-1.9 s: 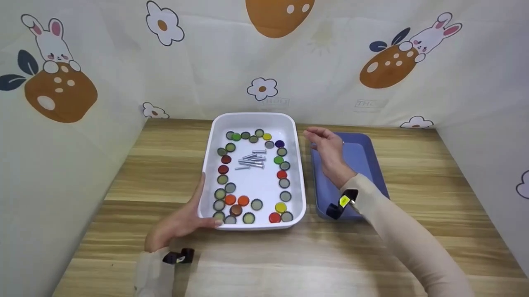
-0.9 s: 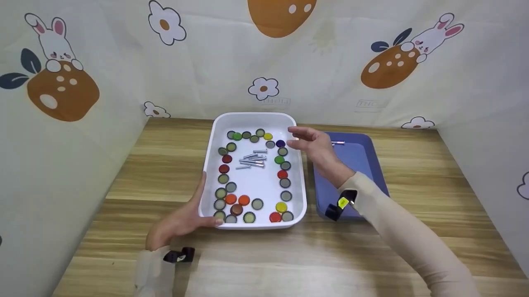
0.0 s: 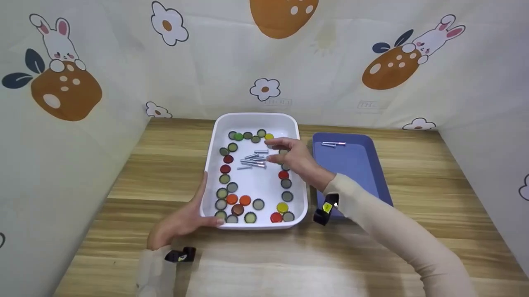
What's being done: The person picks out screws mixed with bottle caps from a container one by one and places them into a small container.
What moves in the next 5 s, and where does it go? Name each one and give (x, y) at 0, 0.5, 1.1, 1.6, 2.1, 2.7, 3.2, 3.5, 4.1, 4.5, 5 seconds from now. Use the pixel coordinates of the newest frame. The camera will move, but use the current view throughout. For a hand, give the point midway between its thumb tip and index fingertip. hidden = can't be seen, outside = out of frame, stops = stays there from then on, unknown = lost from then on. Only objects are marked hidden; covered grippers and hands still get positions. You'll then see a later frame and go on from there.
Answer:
right hand: (263, 153) (258, 158) (245, 160) (246, 163) (245, 164) (249, 167) (248, 170) (245, 173) (245, 170) (245, 171) (247, 167)

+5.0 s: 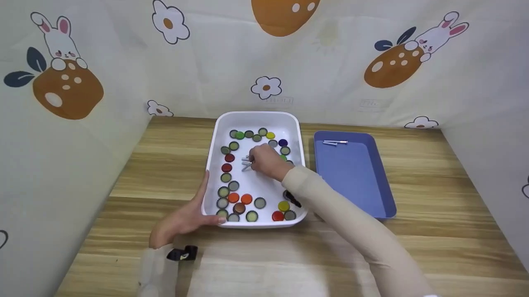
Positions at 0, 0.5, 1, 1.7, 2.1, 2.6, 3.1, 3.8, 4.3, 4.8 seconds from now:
short silver screw: (248, 167) (252, 156) (256, 149) (275, 137) (281, 134) (292, 133) (308, 133) (321, 142) (328, 146) (330, 149)
right hand: (249, 165) (251, 160) (258, 151) (279, 140) (284, 138) (295, 136) (311, 138) (323, 146) (331, 151) (332, 152)

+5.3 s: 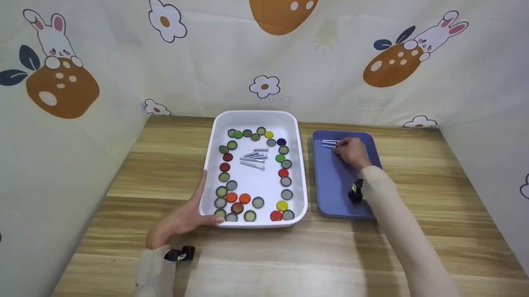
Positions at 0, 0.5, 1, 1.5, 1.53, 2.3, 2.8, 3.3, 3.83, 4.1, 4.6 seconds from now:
right hand: (331, 151) (331, 152) (331, 151) (331, 151) (331, 151) (340, 143) (333, 134) (328, 134) (314, 138) (306, 139) (296, 145)

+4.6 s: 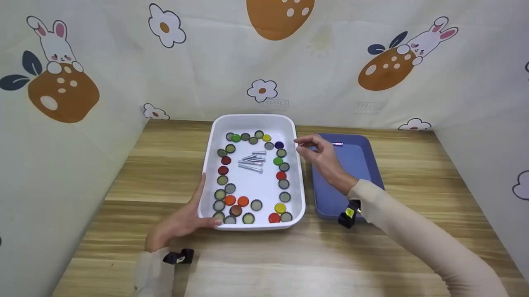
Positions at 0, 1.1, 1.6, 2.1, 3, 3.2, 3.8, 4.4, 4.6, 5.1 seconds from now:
right hand: (293, 147) (267, 156) (259, 162) (254, 165) (252, 167) (254, 165) (257, 166) (253, 165) stops

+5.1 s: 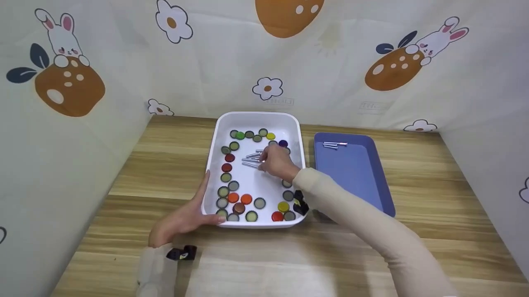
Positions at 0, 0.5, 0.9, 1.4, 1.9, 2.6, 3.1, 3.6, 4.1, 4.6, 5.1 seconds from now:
long silver screw: (254, 167) (254, 167) (254, 167) (253, 166) (254, 166) (254, 166) (255, 168) (260, 161) (268, 154) (278, 146) (292, 140)
right hand: (256, 168) (255, 170) (256, 173) (258, 174) (259, 174) (262, 170) (262, 168) (269, 161) (278, 155) (283, 147) (300, 140)

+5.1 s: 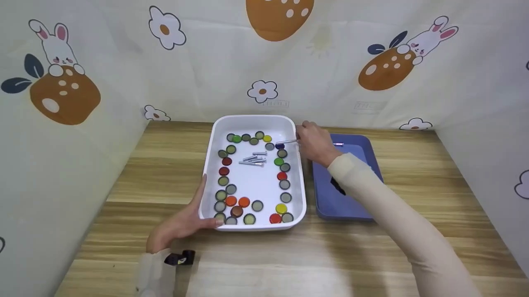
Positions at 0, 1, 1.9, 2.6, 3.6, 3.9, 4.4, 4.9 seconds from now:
long silver screw: (288, 142) (308, 137) (325, 147) (329, 151) stops
right hand: (296, 142) (314, 140) (333, 150) (336, 153) (338, 154) (338, 154) (334, 148) (326, 147)

